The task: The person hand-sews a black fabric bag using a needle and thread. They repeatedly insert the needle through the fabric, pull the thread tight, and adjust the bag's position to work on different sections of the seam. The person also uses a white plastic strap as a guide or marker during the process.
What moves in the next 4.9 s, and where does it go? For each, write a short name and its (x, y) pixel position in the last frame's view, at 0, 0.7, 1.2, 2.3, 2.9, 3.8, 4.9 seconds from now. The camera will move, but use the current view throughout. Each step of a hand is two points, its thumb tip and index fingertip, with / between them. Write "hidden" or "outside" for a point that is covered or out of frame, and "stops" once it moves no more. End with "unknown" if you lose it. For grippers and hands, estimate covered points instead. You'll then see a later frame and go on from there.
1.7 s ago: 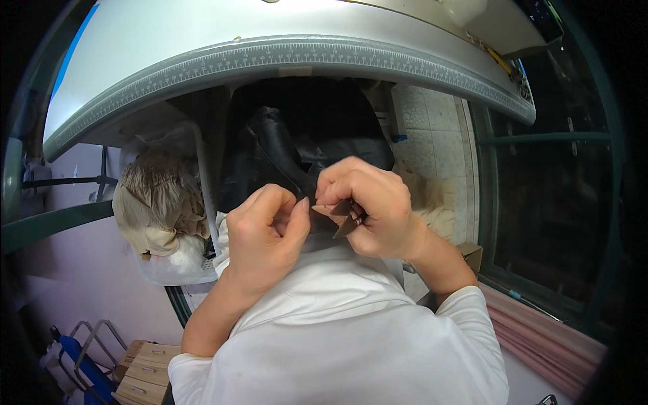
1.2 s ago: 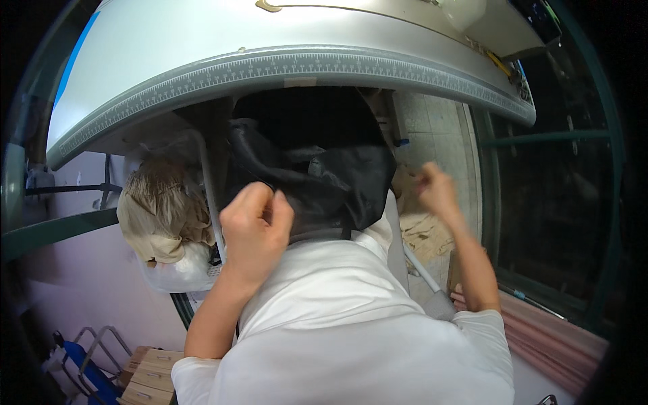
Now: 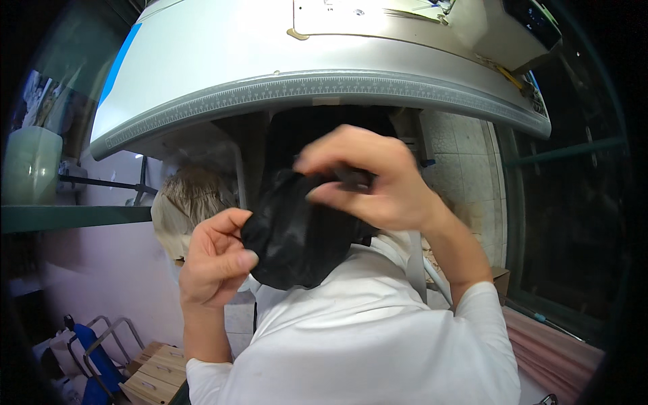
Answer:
black satin fabric piece: (299, 223) (152, 65) (184, 154) (245, 205) (294, 187) (317, 188) (338, 170)
dark red thread snips: (352, 182) (306, 169) (281, 162) (453, 86) hidden hidden (403, 26)

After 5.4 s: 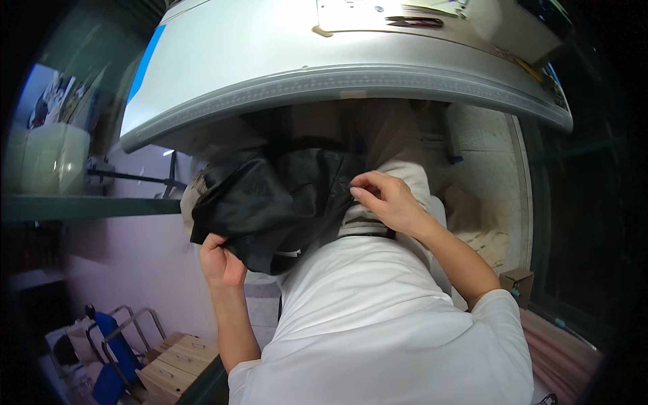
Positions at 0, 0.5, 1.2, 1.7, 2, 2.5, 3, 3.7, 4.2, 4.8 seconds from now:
black satin fabric piece: (278, 208) (245, 206) (222, 207) (188, 83) (284, 80) (282, 120) (215, 208) (146, 235) (284, 168) (335, 150)
left hand: (221, 233)/(226, 211) (154, 225)/(142, 206) (316, 183)/(312, 176) (338, 173)/(336, 160) (428, 224)/(435, 219) (186, 117)/(194, 112) (108, 285)/(111, 284) (90, 52)/(90, 47) outside/(488, 397) (449, 377)/(441, 360)
right hand: (355, 192)/(354, 186) (315, 152)/(299, 138) (263, 218)/(251, 212) (366, 141)/(356, 130) (379, 137)/(371, 125) (216, 121)/(211, 113) (472, 81)/(422, 65) (105, 178)/(88, 172) (299, 142)/(290, 129) (334, 117)/(332, 106)

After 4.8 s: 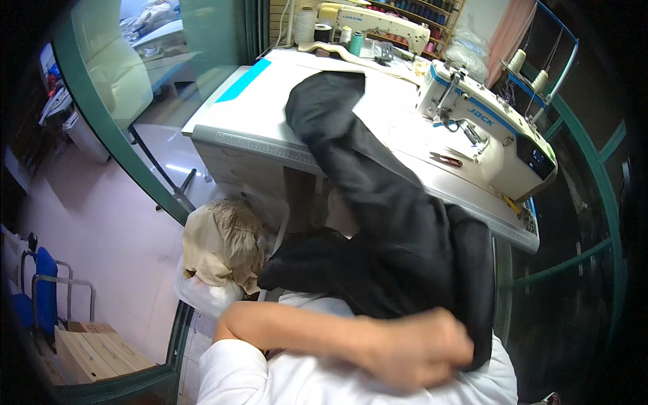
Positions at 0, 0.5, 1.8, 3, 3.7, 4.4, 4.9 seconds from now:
black satin fabric piece: (390, 223) (330, 200) (454, 281) (422, 266) (382, 277) (376, 260) (367, 239)
dark red thread snips: (447, 159) (447, 159) (447, 159) (447, 159) (447, 159) (435, 182) (398, 249)
left hand: (445, 373)/(439, 359) (238, 151)/(241, 148) (473, 229)/(468, 229) (393, 244)/(400, 241) (335, 269)/(338, 257) (336, 258)/(336, 242) (320, 202)/(320, 195)
right hand: (380, 206)/(380, 199) (275, 210)/(277, 203) (550, 244)/(541, 232) (437, 266)/(427, 233) (348, 228)/(346, 221) (434, 185)/(430, 188) (376, 259)/(381, 247)

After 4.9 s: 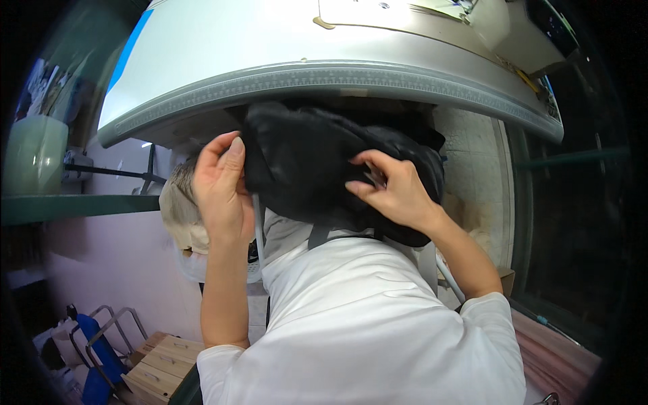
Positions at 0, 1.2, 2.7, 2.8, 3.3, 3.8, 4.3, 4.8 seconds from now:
dark red thread snips: (375, 176) (355, 168) (345, 226) (350, 237) (317, 221) (313, 222) (313, 211) (330, 199)
left hand: (237, 151)/(238, 138) (278, 193)/(285, 176) (289, 223)/(295, 223) (290, 223)/(296, 223) (295, 223)/(297, 224) (298, 227)/(295, 226) (290, 229)/(291, 231) (274, 219)/(269, 229)
right hand: (353, 187)/(357, 167) (331, 191)/(327, 170) (334, 215)/(332, 241) (337, 222)/(334, 254) (323, 218)/(326, 256) (321, 220)/(323, 255) (303, 225)/(312, 221) (319, 218)/(328, 216)

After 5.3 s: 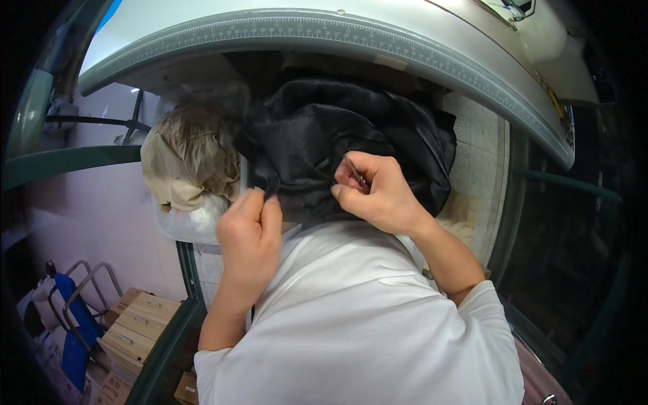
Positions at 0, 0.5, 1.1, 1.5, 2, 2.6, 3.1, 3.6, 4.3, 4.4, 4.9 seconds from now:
black satin fabric piece: (339, 142) (336, 144) (352, 122) (351, 116) (356, 143) (357, 130) (360, 130) (356, 147) (346, 162) (348, 160) (354, 161)
dark red thread snips: (357, 176) (373, 160) (457, 10) stops
left hand: (273, 201)/(267, 209) (274, 193)/(283, 190) (317, 185)/(325, 183) (317, 191)/(317, 194) (321, 190)/(320, 195) (318, 191)/(318, 198) (327, 193)/(323, 196) (305, 190)/(308, 197) (272, 191)/(275, 205) (294, 201)/(291, 217) (271, 173)/(269, 184)
right hand: (338, 191)/(349, 191) (355, 171)/(361, 164) (349, 200)/(351, 172) (335, 179)/(340, 167) (414, 120)/(412, 126) (340, 192)/(346, 170) (347, 180)/(361, 178) (498, 182)/(498, 188) (365, 207)/(388, 216) (381, 191)/(399, 205) (401, 200)/(420, 213)

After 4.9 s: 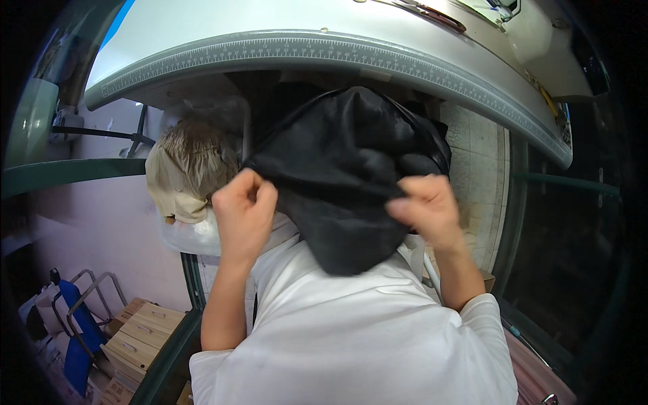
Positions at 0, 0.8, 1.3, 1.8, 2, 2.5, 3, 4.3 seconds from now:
black satin fabric piece: (344, 172) (355, 139) (356, 133) (343, 171) (346, 159) (359, 175) (376, 183) (398, 161)
dark red thread snips: (434, 15) (434, 15) (434, 15) (434, 15) (434, 15) (434, 15) hidden (423, 9)
left hand: (266, 185)/(265, 196) (296, 224)/(298, 237) (295, 197)/(294, 209) (316, 213)/(291, 244) (298, 226)/(288, 256) (298, 191)/(279, 198) (307, 213)/(308, 229) (370, 179)/(361, 195)
right hand: (390, 208)/(411, 220) (316, 206)/(315, 195) (312, 185)/(312, 181) (398, 187)/(407, 162) (307, 202)/(341, 199) (345, 224)/(377, 233) (388, 215)/(413, 229) (429, 14)/(433, 8)

